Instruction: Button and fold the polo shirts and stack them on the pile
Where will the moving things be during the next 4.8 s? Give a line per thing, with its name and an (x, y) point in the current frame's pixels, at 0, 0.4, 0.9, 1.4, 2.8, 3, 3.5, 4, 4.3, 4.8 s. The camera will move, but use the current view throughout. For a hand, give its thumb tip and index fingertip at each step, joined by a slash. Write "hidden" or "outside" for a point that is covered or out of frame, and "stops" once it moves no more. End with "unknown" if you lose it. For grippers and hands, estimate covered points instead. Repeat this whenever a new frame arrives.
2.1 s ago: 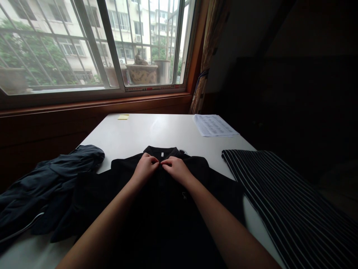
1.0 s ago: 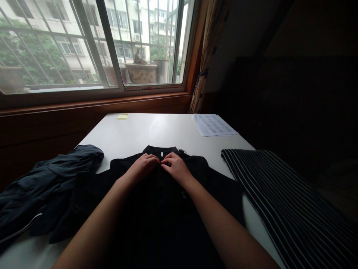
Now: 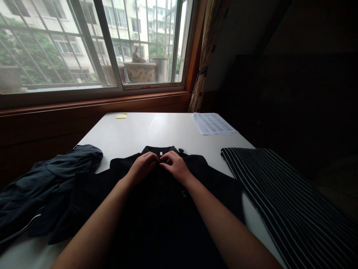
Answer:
right hand: (161, 164)/(161, 160) (161, 163)/(162, 159) (162, 163)/(163, 163) (161, 165)/(162, 165) (165, 162)/(162, 160) (167, 159)/(165, 158) (164, 163)/(160, 161) (160, 166)/(158, 163) (163, 167)/(161, 164) (167, 159)/(167, 156)

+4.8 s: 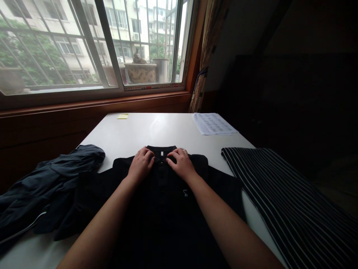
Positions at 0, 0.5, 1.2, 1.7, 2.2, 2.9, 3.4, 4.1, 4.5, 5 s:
black polo shirt: (163, 216) (162, 217) (165, 221) (165, 228) (165, 226) (166, 221) (167, 220) (167, 231) (163, 230) (164, 221)
left hand: (154, 158)/(155, 157) (148, 160)/(150, 151) (143, 159)/(139, 149) (142, 159)/(139, 149) (174, 172)/(178, 165) (202, 165)/(200, 153) (208, 192)/(204, 172) (196, 190)/(195, 172) (146, 171)/(145, 160) (147, 161)/(144, 151)
right hand: (169, 159)/(168, 156) (181, 155)/(180, 148) (212, 162)/(211, 161) (235, 176)/(236, 173) (238, 178)/(235, 174) (244, 179)/(242, 171) (247, 181)/(242, 172) (249, 181)/(236, 176) (178, 182)/(178, 169) (173, 163)/(178, 154)

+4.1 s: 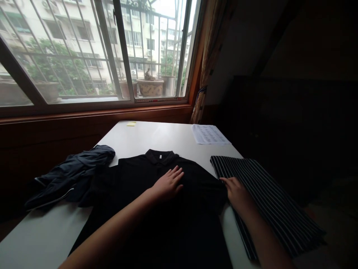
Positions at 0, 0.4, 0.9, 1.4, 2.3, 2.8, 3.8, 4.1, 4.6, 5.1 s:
left hand: (182, 186)/(184, 173) (145, 169)/(146, 161) (147, 162)/(146, 154) (144, 164)/(144, 155) (181, 195)/(185, 182) (191, 178)/(193, 169) (181, 165)/(182, 158) (178, 175)/(185, 164) (196, 184)/(200, 173) (196, 176)/(198, 166)
right hand: (228, 185)/(219, 180) (170, 180)/(171, 170) (168, 165)/(173, 159) (172, 166)/(175, 158) (215, 181)/(221, 184) (213, 172)/(213, 170) (206, 204)/(204, 194) (214, 209)/(206, 202) (215, 213)/(202, 205) (206, 206)/(198, 194)

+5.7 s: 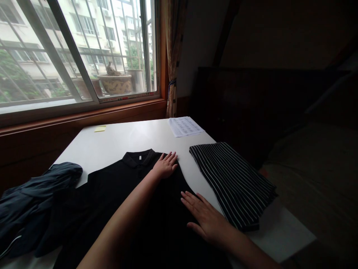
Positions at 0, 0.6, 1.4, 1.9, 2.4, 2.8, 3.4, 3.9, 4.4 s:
black polo shirt: (142, 220) (142, 225) (139, 224) (141, 225) (142, 228) (145, 224) (150, 214) (151, 216) (152, 217)
left hand: (177, 165)/(178, 156) (177, 172)/(180, 163) (177, 170)/(177, 159) (176, 164)/(176, 154) (142, 188)/(143, 174) (131, 172)/(130, 164) (139, 163)/(136, 156) (115, 167)/(115, 158) unknown
right hand: (189, 225)/(181, 200) (203, 238)/(194, 213) (187, 214)/(181, 193) (191, 221)/(186, 198) (194, 217)/(187, 195) (160, 171)/(161, 162) (165, 159)/(168, 151) (167, 159)/(168, 151) (169, 158)/(168, 152)

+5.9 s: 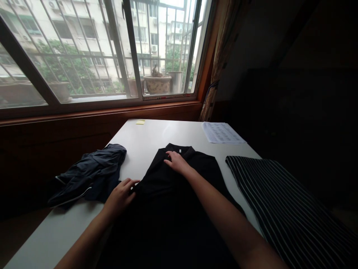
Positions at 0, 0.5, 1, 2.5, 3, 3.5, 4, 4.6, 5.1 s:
left hand: (134, 192)/(141, 183) (129, 189)/(135, 185) (127, 192)/(137, 183) (138, 200)/(146, 195) (142, 203)/(149, 196) (139, 200)/(148, 195) (161, 185)/(164, 175) (168, 157)/(165, 150) (165, 157)/(165, 153)
right hand: (166, 160)/(166, 154) (156, 155)/(160, 149) (153, 152)/(154, 146) (152, 157)/(154, 148) (148, 171)/(151, 159) (150, 166)/(151, 158) (194, 162)/(195, 155) (194, 160)/(197, 152) (200, 159)/(200, 156)

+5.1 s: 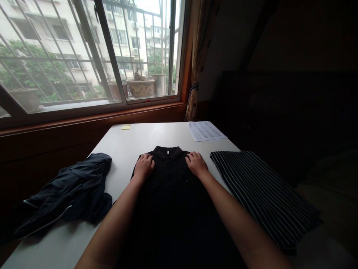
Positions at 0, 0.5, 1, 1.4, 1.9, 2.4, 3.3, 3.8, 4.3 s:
black polo shirt: (171, 214) (170, 212) (169, 207) (169, 205) (168, 206) (169, 207) (167, 202) (166, 198) (165, 195)
left hand: (154, 161)/(153, 157) (154, 160)/(151, 154) (153, 156)/(150, 151) (155, 157)/(154, 151) (156, 158)/(154, 151) (155, 158)/(154, 151) (152, 155)/(150, 148) (151, 152)/(148, 146) (150, 151)/(148, 145)
right hand: (187, 158)/(187, 155) (186, 157)/(187, 155) (184, 154)/(185, 151) (181, 156)/(180, 150) (179, 157)/(179, 150) (183, 156)/(182, 151) (178, 152)/(180, 147) (176, 149)/(178, 145) (176, 147)/(177, 143)

